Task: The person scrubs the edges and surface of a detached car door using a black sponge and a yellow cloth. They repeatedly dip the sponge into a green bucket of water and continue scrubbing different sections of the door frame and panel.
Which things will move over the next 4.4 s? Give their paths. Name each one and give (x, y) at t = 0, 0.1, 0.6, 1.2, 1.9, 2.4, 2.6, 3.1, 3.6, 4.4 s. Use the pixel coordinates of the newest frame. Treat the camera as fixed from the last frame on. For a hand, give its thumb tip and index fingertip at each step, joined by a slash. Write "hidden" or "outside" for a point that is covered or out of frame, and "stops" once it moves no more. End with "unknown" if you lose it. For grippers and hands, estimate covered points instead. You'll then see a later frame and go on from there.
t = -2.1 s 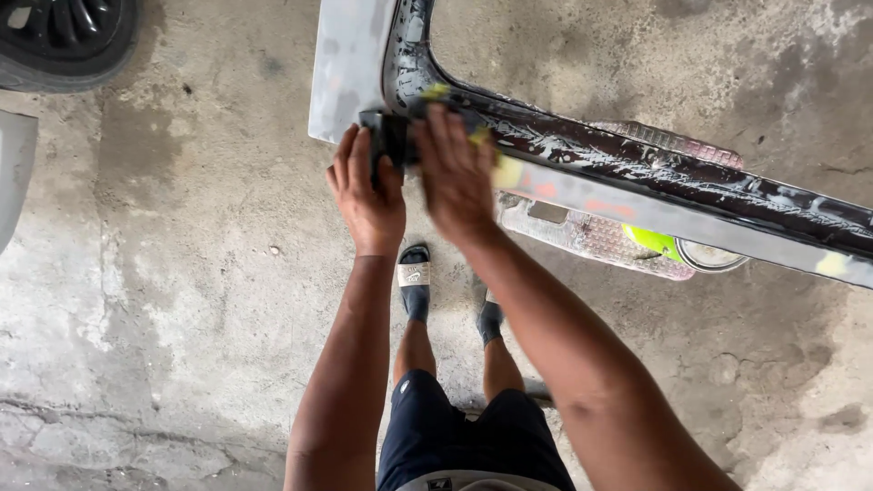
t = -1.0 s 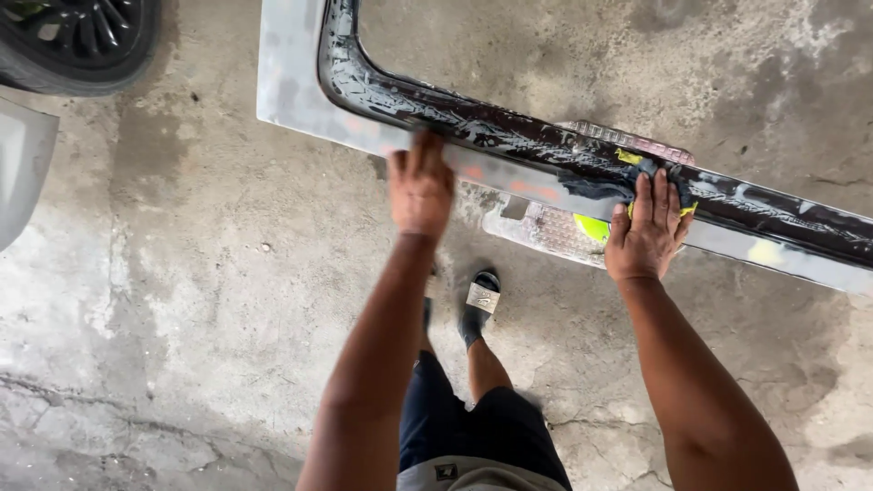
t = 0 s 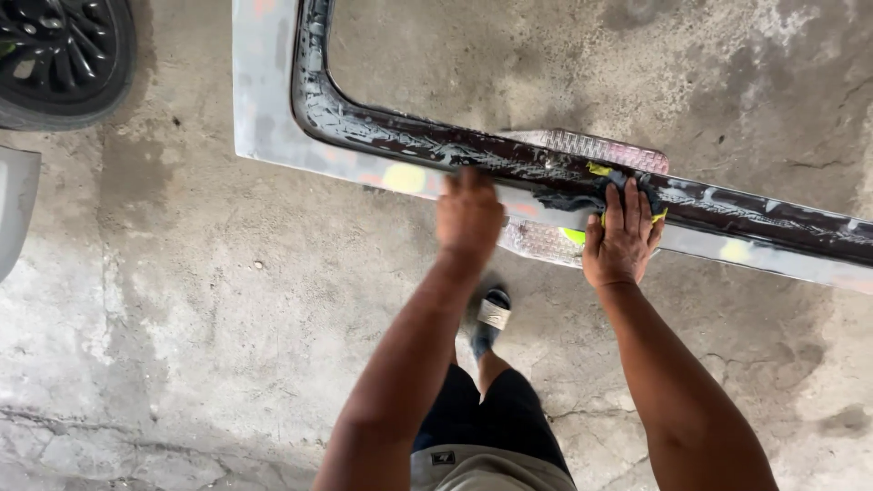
black sanding sponge: (471, 177) (458, 169) (520, 190) (719, 234) (671, 224) (651, 217) (736, 243) (568, 199) (333, 156) (257, 150)
yellow and gray cloth: (612, 195) (615, 193) (596, 195) (857, 243) (834, 248) (869, 253) (819, 243) (722, 229) (459, 166) (309, 128)
left hand: (470, 199)/(466, 179) (472, 194)/(472, 178) (524, 215)/(530, 188) (682, 260)/(695, 240) (680, 246)/(695, 224) (664, 241)/(675, 216) (711, 268)/(736, 239) (568, 228)/(575, 200) (347, 182)/(336, 155) (280, 169)/(259, 144)
right hand: (594, 217)/(611, 184) (592, 215)/(609, 184) (581, 232)/(585, 198) (834, 252)/(869, 227) (811, 255)/(840, 231) (843, 266)/outside (782, 258)/(816, 229) (684, 248)/(711, 216) (438, 198)/(436, 159) (311, 171)/(284, 142)

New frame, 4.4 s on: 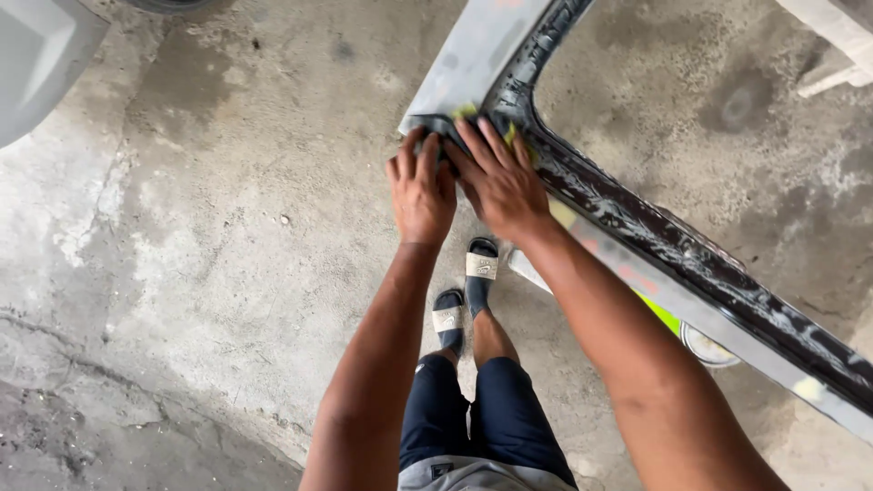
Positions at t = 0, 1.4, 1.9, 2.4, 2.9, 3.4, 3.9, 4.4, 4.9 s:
black sanding sponge: (426, 139) (461, 88) (507, 9) (499, 17) (503, 22) outside outside outside outside
yellow and gray cloth: (480, 136) (516, 84) (548, 86) (522, 97) (541, 70) (539, 32) (541, 29) (532, 35) (540, 24)
left hand: (439, 166)/(432, 135) (452, 129)/(461, 90) (482, 49)/(507, 5) (476, 49)/(498, 0) (465, 64)/(501, 17) outside (478, 12)/outside outside outside
right hand: (461, 178)/(449, 139) (536, 105)/(540, 69) (571, 84)/(580, 74) (523, 92)/(543, 86) (552, 69)/(586, 51) (516, 31)/(556, 11) (520, 31)/(564, 1) (507, 41)/(559, 6) (520, 30)/(560, 5)

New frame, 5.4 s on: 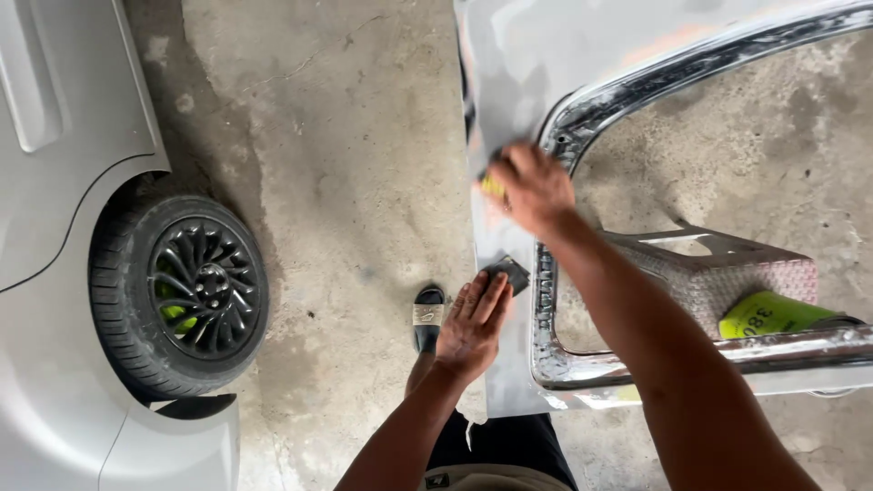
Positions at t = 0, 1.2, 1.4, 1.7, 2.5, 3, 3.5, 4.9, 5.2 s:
black sanding sponge: (506, 277) (512, 261) (513, 260) (515, 249) (508, 254) (519, 203) (542, 214) (568, 159) (560, 242)
yellow and gray cloth: (496, 179) (469, 79) outside (575, 17) (549, 201) (556, 237) (557, 282) (507, 167) (509, 164)
left hand: (491, 318)/(506, 284) (496, 304)/(511, 269) (500, 303)/(513, 268) (500, 291)/(515, 260) (487, 302)/(508, 267) (512, 257)/(523, 216) (541, 252)/(526, 214) (524, 189)/(507, 149) (525, 188)/(508, 146)
right hand: (475, 187)/(496, 167) (464, 58)/(460, 52) outside (569, 40)/outside (547, 223)/(557, 196) (557, 249)/(566, 224) (558, 278)/(563, 254) (558, 175)/(593, 132) (553, 251)/(574, 217)

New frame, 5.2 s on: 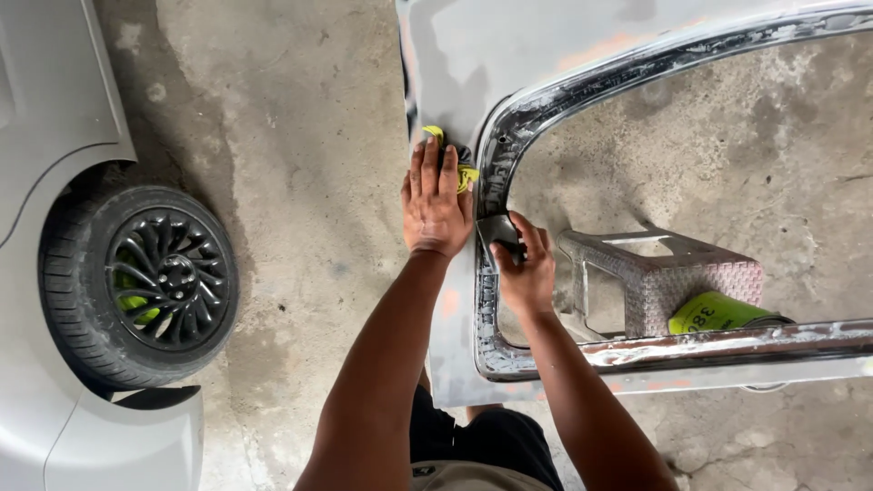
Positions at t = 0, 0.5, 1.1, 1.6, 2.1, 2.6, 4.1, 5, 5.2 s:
black sanding sponge: (499, 237) (515, 183) (521, 144) (495, 209) (499, 179) (514, 131) (512, 268) (498, 253) (496, 242)
yellow and gray cloth: (449, 160) (449, 160) (447, 162) (448, 161) (447, 160) (447, 161) (456, 197) stops
left hand: (465, 184)/(447, 142) (465, 186)/(448, 143) (465, 185)/(447, 144) (465, 185)/(446, 145) (467, 185)/(447, 143) (463, 186)/(445, 142) (470, 221)/(455, 182) stops
right hand: (493, 246)/(512, 213) (523, 185)/(528, 171) (504, 149)/(543, 123) (483, 222)/(494, 196) (491, 204)/(493, 176) (505, 141)/(504, 120) (512, 273)/(522, 263) (487, 253)/(508, 237) (490, 245)/(508, 230)

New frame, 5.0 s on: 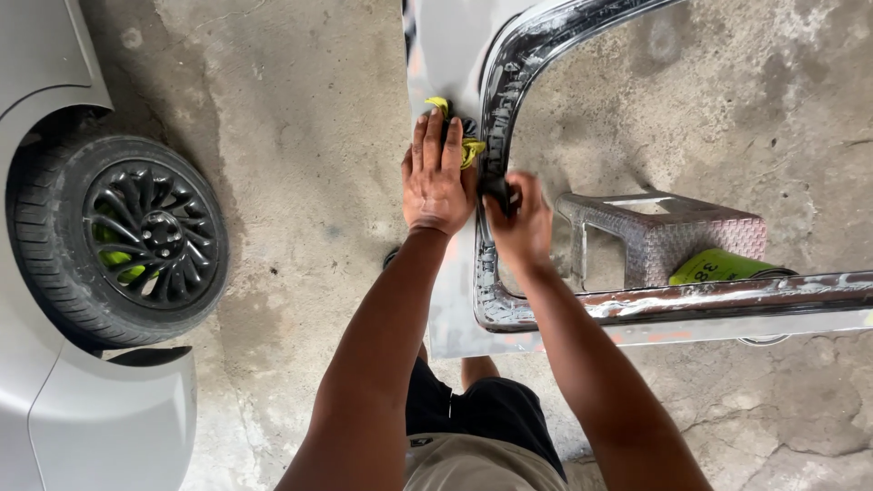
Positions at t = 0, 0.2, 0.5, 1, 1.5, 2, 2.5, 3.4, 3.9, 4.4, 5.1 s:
black sanding sponge: (499, 195) (497, 185) (500, 185) (496, 264) (500, 275) (498, 262) (497, 289) (504, 299) (498, 271) (503, 282) (509, 281)
yellow and gray cloth: (453, 135) (453, 135) (455, 138) (456, 181) (455, 187) (456, 223) (456, 223) (457, 238) (453, 241) (456, 238) (462, 239)
left hand: (471, 163)/(453, 116) (470, 165)/(454, 117) (469, 166)/(453, 117) (466, 209)/(452, 163) (468, 217)/(455, 174) (469, 244)/(454, 207) (470, 246)/(456, 207) (470, 263)/(456, 224) stops
right hand: (488, 196)/(511, 177) (491, 189)/(510, 172) (492, 186)/(510, 171) (484, 272)/(502, 254) (492, 280)/(508, 270) (488, 270)/(499, 253) (491, 288)/(500, 270) (498, 301)/(509, 281) (491, 277)/(500, 259) (496, 282)/(507, 265) (498, 286)/(510, 272)

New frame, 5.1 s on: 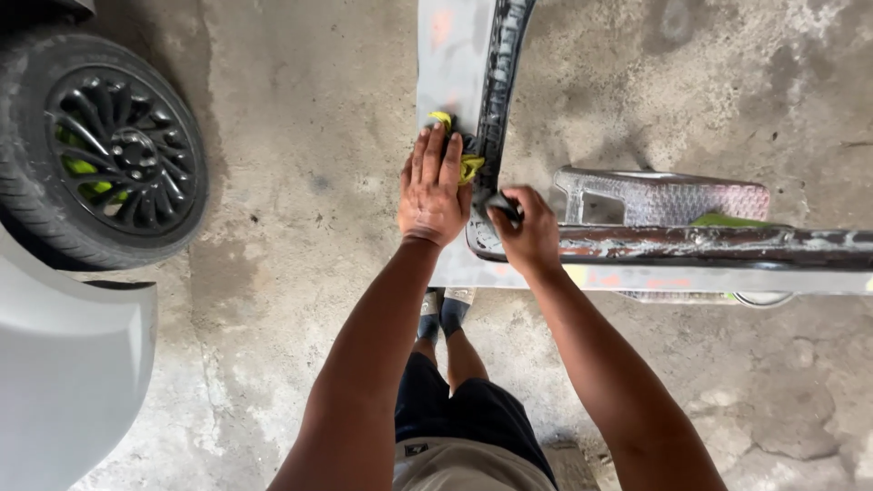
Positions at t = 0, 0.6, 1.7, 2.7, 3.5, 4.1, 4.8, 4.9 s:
black sanding sponge: (501, 206) (492, 212) (482, 236) (481, 226) (483, 238) (482, 228) (488, 220) (481, 235)
right hand: (488, 211)/(503, 196) (480, 211)/(495, 191) (474, 246)/(487, 230) (469, 237)/(484, 223) (474, 243)/(489, 230) (478, 234)/(493, 224) (478, 229)/(491, 218) (473, 240)/(490, 229)

